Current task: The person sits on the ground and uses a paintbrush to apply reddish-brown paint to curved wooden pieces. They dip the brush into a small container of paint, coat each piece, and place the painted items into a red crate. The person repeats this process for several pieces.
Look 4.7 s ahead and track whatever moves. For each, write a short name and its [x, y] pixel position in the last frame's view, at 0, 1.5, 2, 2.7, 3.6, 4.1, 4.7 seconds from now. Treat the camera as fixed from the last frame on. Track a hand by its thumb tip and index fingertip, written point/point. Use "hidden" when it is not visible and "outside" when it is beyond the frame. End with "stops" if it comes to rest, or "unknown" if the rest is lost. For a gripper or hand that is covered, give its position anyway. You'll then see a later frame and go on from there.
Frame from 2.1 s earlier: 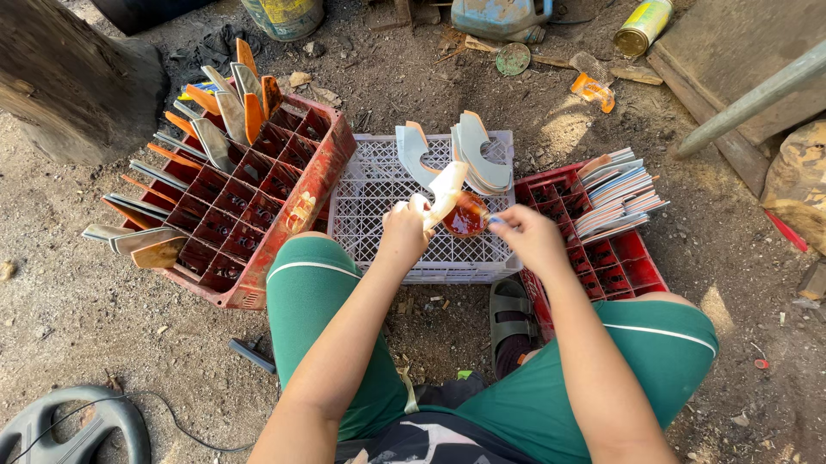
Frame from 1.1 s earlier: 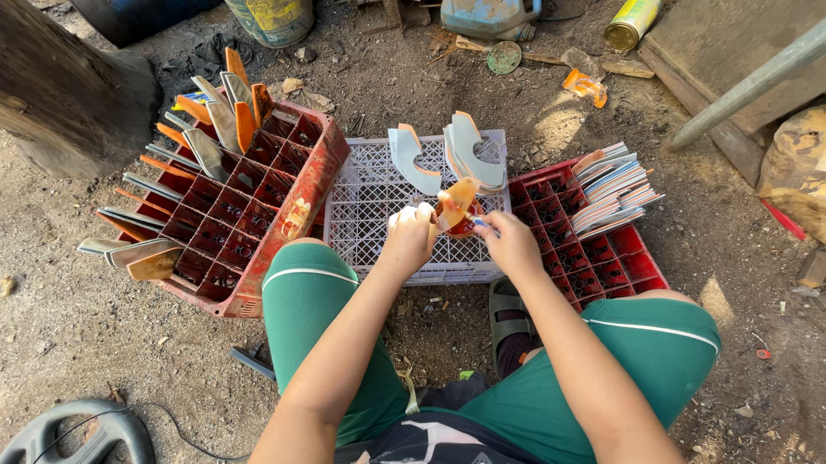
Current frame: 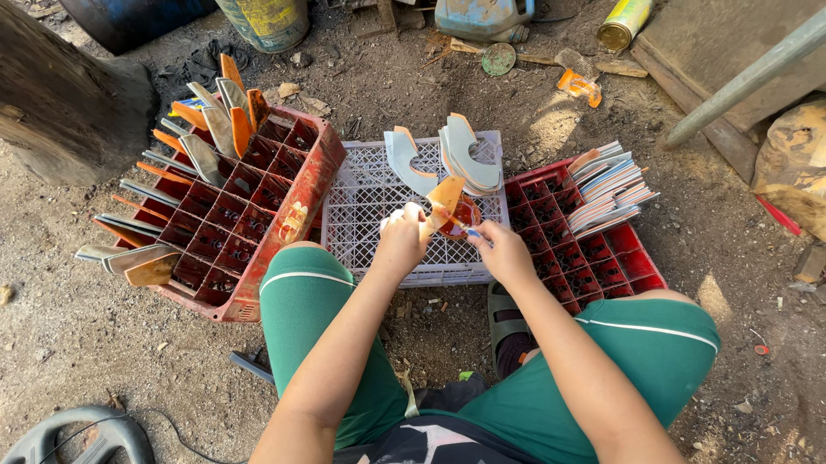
blue-handled paintbrush: [470, 231] [473, 225] [485, 222] [495, 204] [460, 232] [473, 219] [506, 188]
orange-painted curved wooden piece: [441, 205] [441, 196] [438, 191] [448, 202] [431, 188] [438, 192] [430, 189]
left hand: [428, 239]/[421, 217] [427, 228]/[418, 210] [427, 232]/[414, 208] [427, 235]/[425, 213] [420, 224]/[412, 200] [427, 232]/[413, 206] [418, 210]/[414, 212]
right hand: [473, 234]/[480, 228] [477, 230]/[482, 225] [492, 229]/[491, 234] [495, 214]/[502, 211] [467, 235]/[472, 230] [476, 227]/[482, 221] [509, 204]/[508, 203]

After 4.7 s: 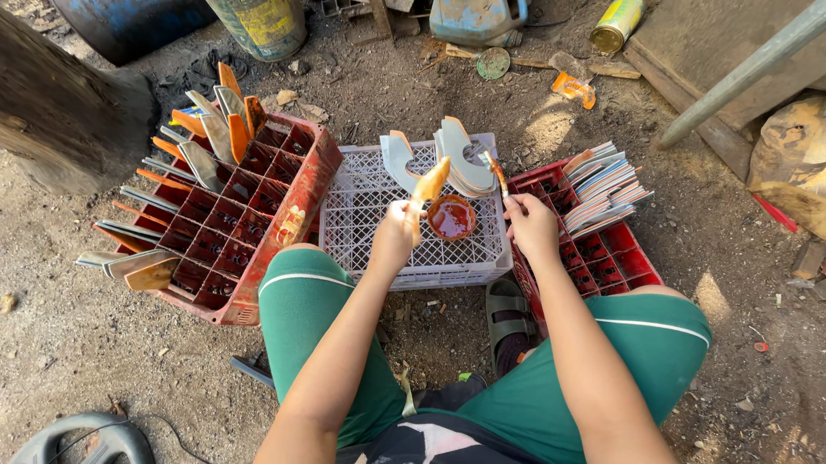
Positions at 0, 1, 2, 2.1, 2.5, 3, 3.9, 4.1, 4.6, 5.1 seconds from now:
blue-handled paintbrush: [503, 187] [478, 208] [472, 209] [478, 209] [488, 199] [497, 185] [504, 173] [497, 165] [474, 226] [493, 199]
orange-painted curved wooden piece: [427, 188] [428, 190] [423, 185] [419, 184] [410, 189] [433, 210] [469, 220] [465, 216] [438, 194] [433, 190]
left hand: [415, 209]/[412, 212] [401, 205]/[408, 210] [414, 211]/[416, 206] [408, 207]/[412, 205] [401, 208]/[407, 204] [444, 231]/[421, 238] [433, 244]/[443, 217] [429, 242]/[432, 224] [418, 222]/[414, 212] [414, 217]/[411, 208]
right hand: [506, 203]/[505, 202] [479, 217]/[486, 215] [476, 214]/[480, 220] [481, 215]/[482, 222] [484, 211]/[473, 226] [480, 206]/[479, 208] [494, 190]/[489, 198] [496, 180]/[484, 189] [480, 227]/[486, 224] [506, 209]/[507, 202]

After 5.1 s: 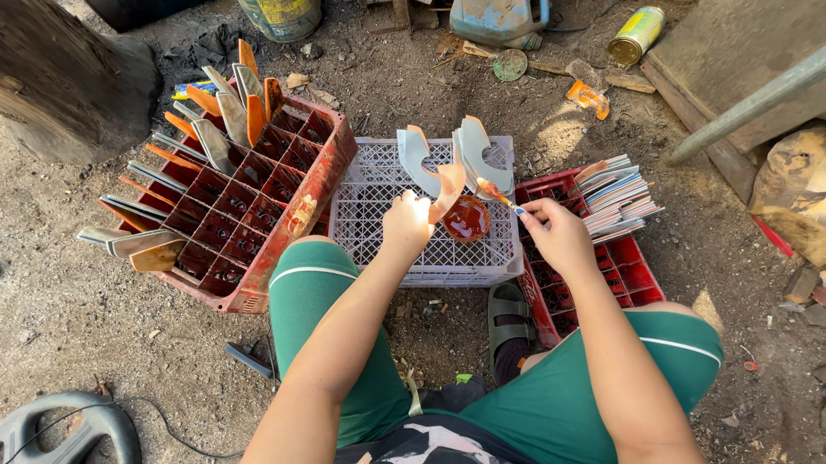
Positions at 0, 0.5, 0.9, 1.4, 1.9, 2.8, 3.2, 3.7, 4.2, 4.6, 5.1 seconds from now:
blue-handled paintbrush: [511, 206] [490, 213] [490, 212] [487, 232] [499, 212] [501, 211] [479, 226] [507, 202] [515, 193] [492, 207] [511, 194]
orange-painted curved wooden piece: [448, 192] [455, 195] [459, 197] [461, 193] [453, 197] [468, 218] [455, 200] stops
left hand: [427, 219]/[425, 210] [431, 218]/[429, 211] [431, 221]/[433, 212] [429, 216]/[434, 208] [428, 211]/[428, 207] [429, 237]/[439, 220] [426, 226]/[428, 213] [425, 228]/[429, 212] [425, 230]/[427, 213] [424, 229]/[425, 217] [420, 224]/[426, 213]
right hand: [524, 217]/[524, 210] [497, 227]/[494, 219] [499, 228]/[494, 221] [499, 236]/[492, 232] [511, 222]/[509, 211] [514, 218]/[514, 209] [491, 237]/[487, 229] [516, 212]/[515, 202] [522, 202]/[523, 192] [504, 215]/[502, 207] [515, 206]/[515, 197]

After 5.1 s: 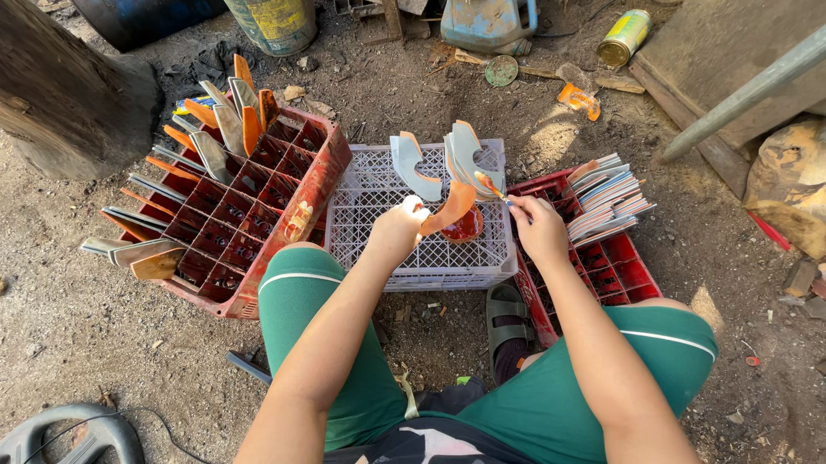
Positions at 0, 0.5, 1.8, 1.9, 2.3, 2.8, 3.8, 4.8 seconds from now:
blue-handled paintbrush: [503, 197] [477, 222] [468, 220] [487, 204] [481, 209] [484, 232] [461, 229] [478, 221]
orange-painted curved wooden piece: [454, 206] [450, 211] [437, 220] [437, 219] [432, 220] [429, 225] [434, 232] [434, 232]
left hand: [416, 229]/[421, 219] [415, 228]/[421, 219] [423, 221]/[447, 220] [424, 222]/[449, 221] [418, 224]/[441, 221] [416, 229]/[439, 226] [421, 236]/[444, 232] [418, 237]/[442, 234]
right hand: [507, 209]/[507, 201] [491, 224]/[489, 216] [482, 225]/[478, 212] [489, 216]/[489, 204] [485, 222]/[485, 212] [492, 236]/[491, 233] [477, 232]/[475, 223] [485, 231]/[481, 221]

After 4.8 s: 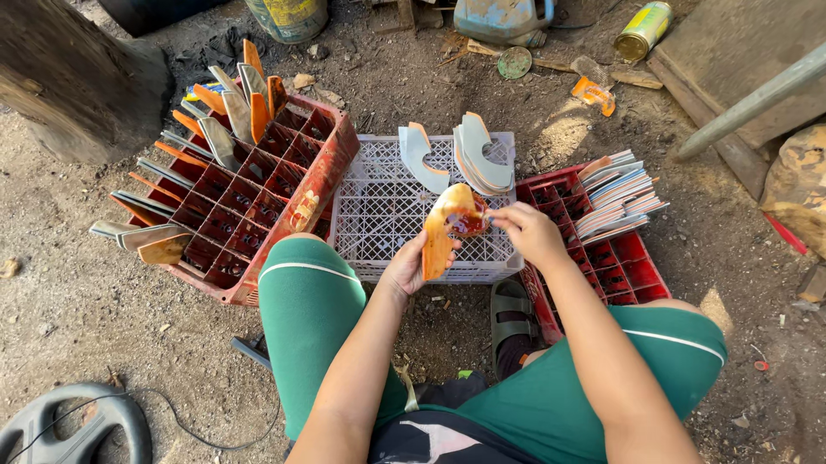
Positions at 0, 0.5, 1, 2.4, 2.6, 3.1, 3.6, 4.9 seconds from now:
blue-handled paintbrush: [484, 215] [505, 200] [491, 207] [500, 209] [472, 219] [508, 199] [477, 216] [486, 225]
orange-painted curved wooden piece: [439, 226] [435, 223] [430, 221] [429, 221] [434, 223] [431, 218] [361, 131] [198, 120]
left hand: [422, 229]/[447, 228] [422, 231]/[445, 226] [414, 230]/[443, 225] [413, 225]/[440, 222] [418, 227]/[445, 226] [416, 226]/[442, 218] [339, 186]/[334, 133] [216, 166]/[218, 149]
right hand: [490, 226]/[486, 215] [513, 212]/[509, 204] [504, 217]/[500, 207] [495, 214]/[492, 205] [486, 222]/[484, 214] [515, 206]/[517, 203] [486, 214]/[496, 216] [311, 112]/[323, 104]

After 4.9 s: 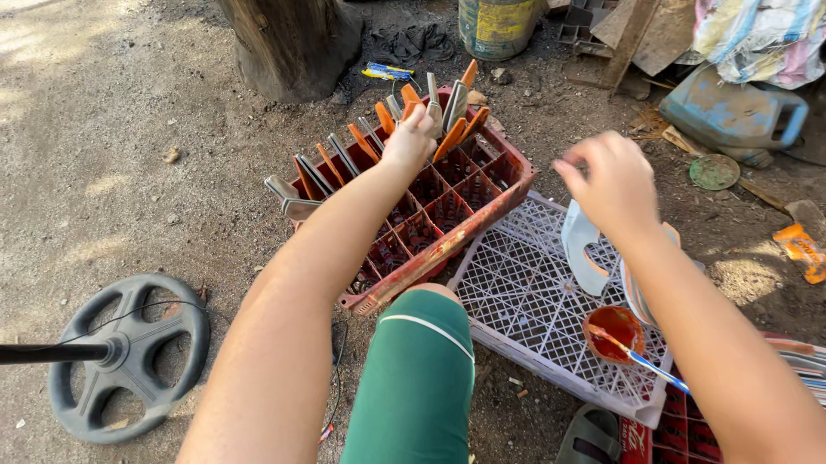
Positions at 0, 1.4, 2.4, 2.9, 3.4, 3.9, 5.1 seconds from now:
orange-painted curved wooden piece: [412, 103] [430, 143] [431, 135] stops
small stack of gray curved pieces: [580, 249] [580, 249] [580, 249] [584, 214] [588, 211] [538, 244] [654, 281]
left hand: [409, 156]/[419, 140] [393, 218]/[405, 198] [478, 214]/[488, 179] [556, 252]/[550, 236] [539, 240]/[534, 230] [548, 254]/[542, 266] [617, 292]/[630, 260]
right hand: [559, 170]/[575, 166] [428, 119]/[438, 111] [668, 200]/[674, 200] [569, 250]/[591, 238] [588, 229]/[584, 229] [549, 266]/[545, 273] [722, 305]/[710, 285]

